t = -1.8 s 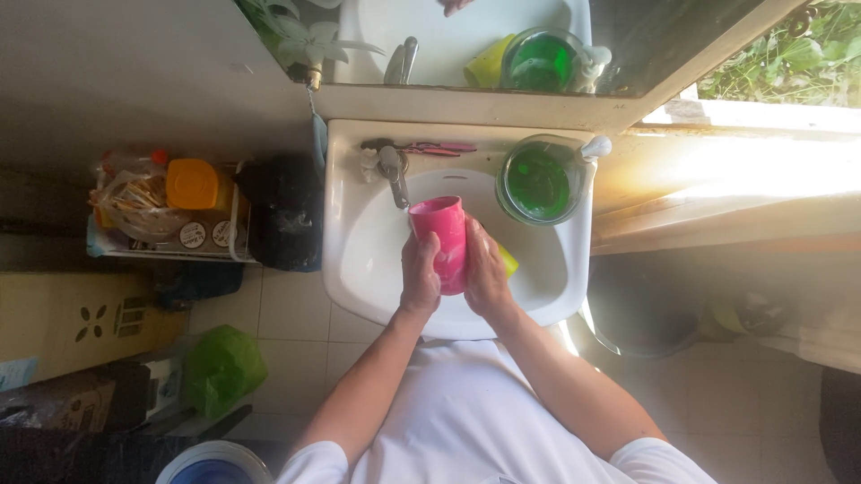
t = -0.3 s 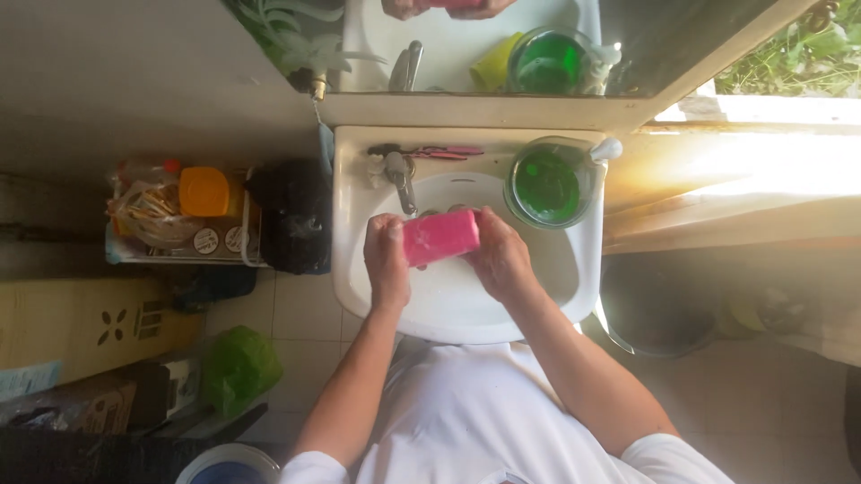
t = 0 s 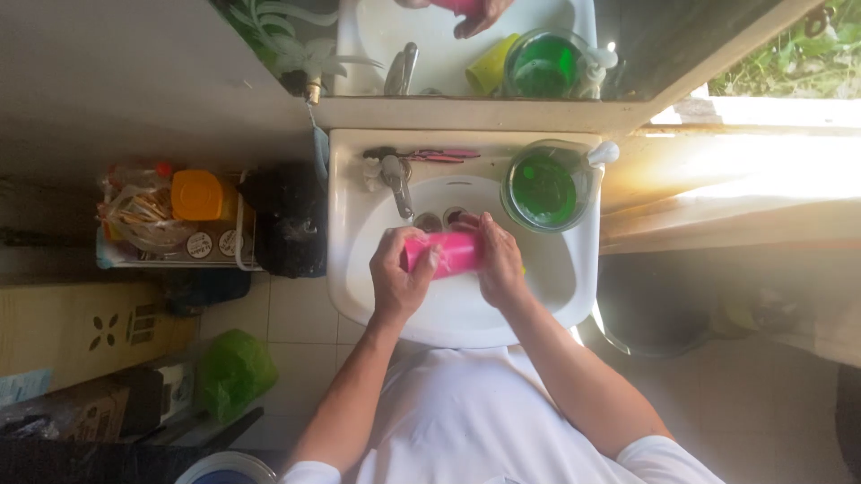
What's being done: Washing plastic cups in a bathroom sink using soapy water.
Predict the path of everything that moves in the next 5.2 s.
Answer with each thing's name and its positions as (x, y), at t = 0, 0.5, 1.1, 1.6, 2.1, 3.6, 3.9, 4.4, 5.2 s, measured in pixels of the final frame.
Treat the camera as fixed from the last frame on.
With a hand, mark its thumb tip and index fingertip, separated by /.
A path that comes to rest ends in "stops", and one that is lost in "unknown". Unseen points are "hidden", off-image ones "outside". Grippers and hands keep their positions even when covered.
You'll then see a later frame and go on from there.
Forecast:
pink plastic cup: (443, 253) (447, 269) (459, 267) (459, 270) hidden hidden hidden hidden hidden
yellow-green plastic cup: (500, 255) (500, 255) (483, 246) (479, 246) (445, 232) (421, 258) (402, 251) (405, 235) (417, 238)
left hand: (435, 247)/(421, 236) (433, 247)/(426, 253) (456, 257)/(432, 235) (460, 264)/(443, 234) (460, 235)/(421, 208) (422, 260)/(442, 213) (438, 253)/(401, 194) (413, 226)/(397, 187) (431, 224)/(416, 181)
right hand: (489, 218)/(460, 219) (473, 256)/(473, 251) (479, 268)/(504, 243) (480, 275)/(502, 249) (451, 259)/(466, 232) (457, 183)/(443, 192) (426, 240)/(410, 202) stops

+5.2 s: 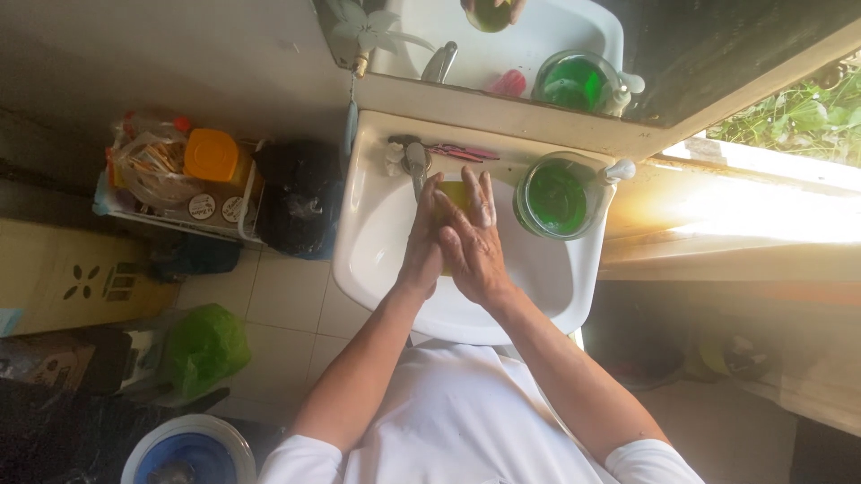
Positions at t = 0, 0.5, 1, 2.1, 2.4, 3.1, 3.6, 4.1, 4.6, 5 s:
yellow-green plastic cup: (451, 225) (447, 240) (453, 245) (448, 237) (442, 243) (428, 222) (463, 235) (460, 244) (473, 211) (444, 215)
left hand: (451, 218)/(442, 174) (430, 210)/(442, 181) (442, 225)/(443, 185) (429, 217)/(435, 193) (434, 222)/(432, 183) (418, 199)/(414, 210) (443, 234)/(434, 209) (444, 228)/(463, 209) (442, 228)/(459, 212) (429, 220)/(429, 189)
right hand: (444, 230)/(439, 196) (450, 224)/(443, 195) (466, 194)/(457, 182) (451, 259)/(435, 234) (445, 229)/(436, 201) (442, 266)/(444, 217) (464, 264)/(470, 218) (487, 214)/(481, 198) (447, 264)/(441, 223) (446, 251)/(445, 212)

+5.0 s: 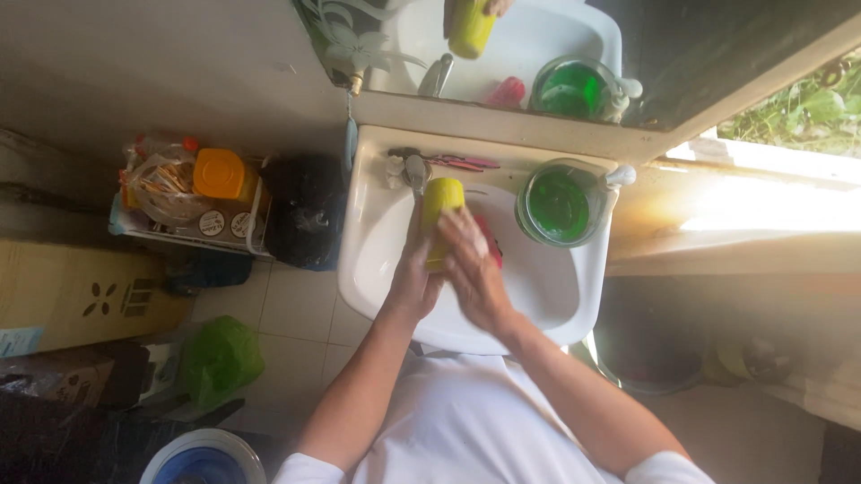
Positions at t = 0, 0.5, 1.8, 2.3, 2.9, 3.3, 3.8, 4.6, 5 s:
yellow-green plastic cup: (441, 221) (447, 222) (482, 231) (441, 226) (469, 250) (453, 233) (463, 241) (471, 246) (459, 264)
left hand: (427, 226)/(427, 195) (444, 265)/(429, 202) (456, 234)/(464, 215) (445, 211)/(425, 195) (468, 233)/(472, 218) (447, 218)/(446, 195) (471, 260)/(476, 213) (489, 272)/(467, 228) (472, 264)/(461, 242)
right hand: (445, 256)/(442, 218) (434, 278)/(441, 230) (464, 252)/(460, 235) (443, 273)/(467, 219) (489, 205)/(473, 190) (487, 233)/(459, 240) (487, 236)/(472, 250) (500, 214)/(486, 199) (453, 244)/(446, 225)

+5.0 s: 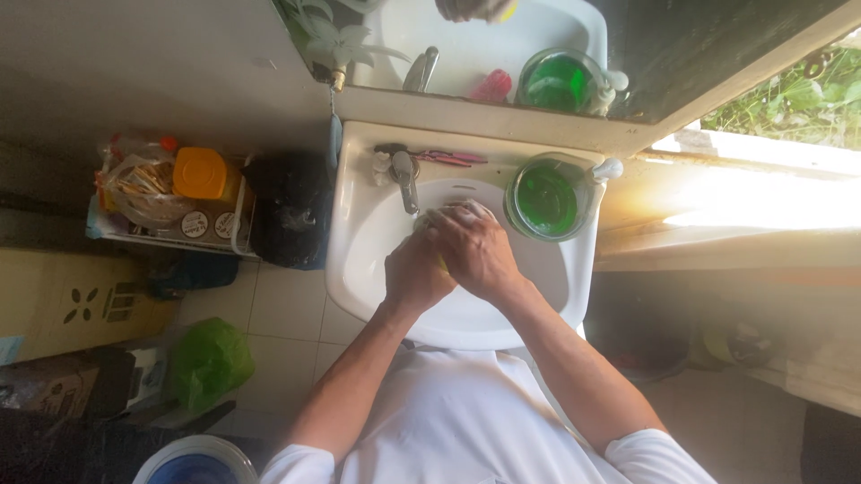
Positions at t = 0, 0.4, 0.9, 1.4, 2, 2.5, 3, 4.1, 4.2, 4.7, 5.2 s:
yellow-green plastic cup: (445, 257) (447, 240) (457, 258) (443, 250) (451, 242) (449, 232) (434, 225) (451, 240) (445, 236) (432, 237) (425, 244)
left hand: (458, 256)/(446, 235) (471, 261)/(447, 229) (468, 271)/(458, 232) (465, 260)/(445, 232) (459, 246)/(446, 215) (437, 224)/(420, 209) (448, 222)/(418, 185) (420, 225)/(421, 214) (410, 221)/(413, 213) (391, 218)/(404, 215) (381, 215)/(392, 214)
right hand: (437, 237)/(430, 218) (469, 220)/(458, 200) (452, 214)/(444, 223) (445, 236)/(445, 205) (477, 228)/(458, 211) (476, 223)/(457, 218) (476, 223)/(459, 212) (501, 214)/(496, 208) (484, 220)/(497, 203) (467, 242)/(468, 219) (446, 257)/(433, 250)

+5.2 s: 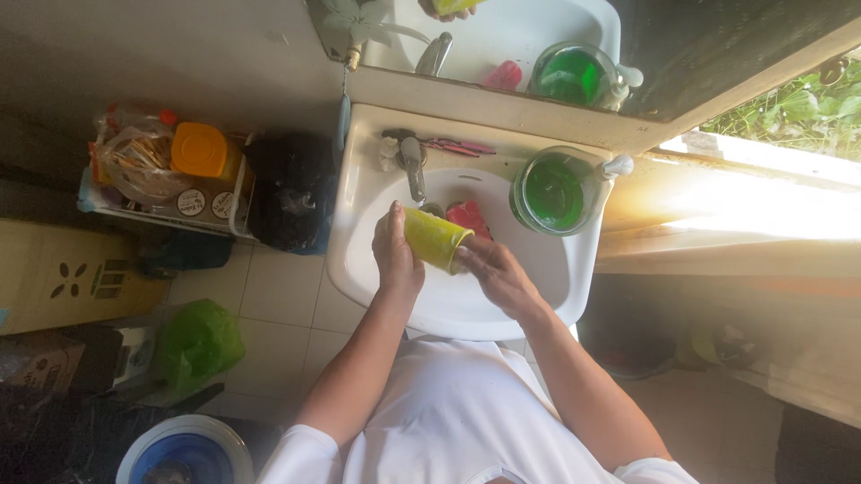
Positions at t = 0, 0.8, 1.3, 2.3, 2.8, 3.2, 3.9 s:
left hand: (392, 207)/(402, 207) (435, 213)/(428, 211) (414, 198)/(426, 196) (423, 220)/(432, 202) (419, 215)/(431, 205) (419, 209)/(441, 209) (419, 215)/(432, 208)
right hand: (458, 253)/(444, 246) (424, 304)/(426, 255) (455, 258)/(448, 228) (451, 295)/(433, 251) (456, 286)/(443, 234) (453, 263)/(442, 233) (441, 261)/(432, 244)

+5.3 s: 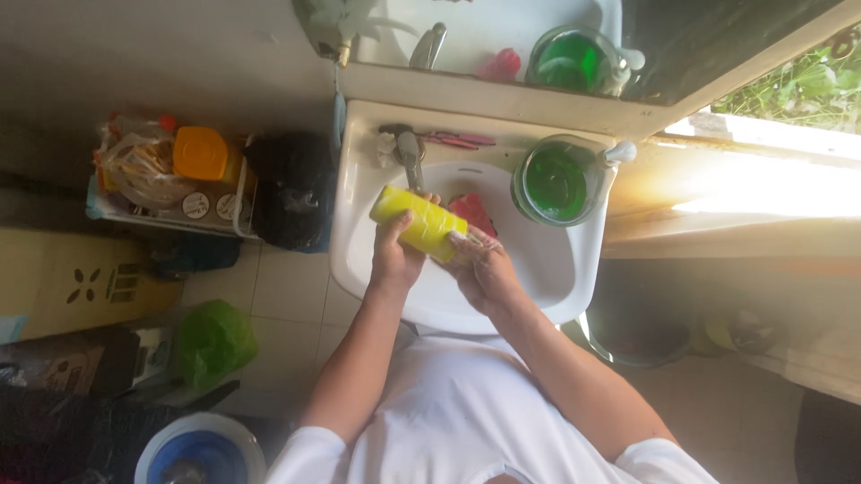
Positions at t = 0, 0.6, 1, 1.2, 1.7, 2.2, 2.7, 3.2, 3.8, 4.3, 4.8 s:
yellow-green plastic cup: (420, 223) (413, 213) (419, 226) (417, 224) (421, 223) (418, 221) (422, 226) (425, 229) (432, 231) (442, 239) (440, 241)
left hand: (407, 213)/(414, 193) (411, 211)/(420, 193) (412, 222)/(421, 198) (406, 207)/(416, 200) (413, 200)/(418, 198) (402, 200)/(407, 194) (400, 199)/(400, 192) (410, 202)/(425, 204) (414, 209)/(442, 209) (421, 209)/(439, 210) (411, 207)/(420, 211)
right hand: (454, 236)/(443, 219) (441, 247)/(431, 229) (457, 229)/(445, 224) (432, 261)/(424, 245) (443, 256)/(427, 242) (438, 258)/(428, 243) (430, 258)/(420, 242) (414, 287)/(419, 252) (414, 304)/(415, 233) (438, 297)/(433, 261) (428, 303)/(453, 281)

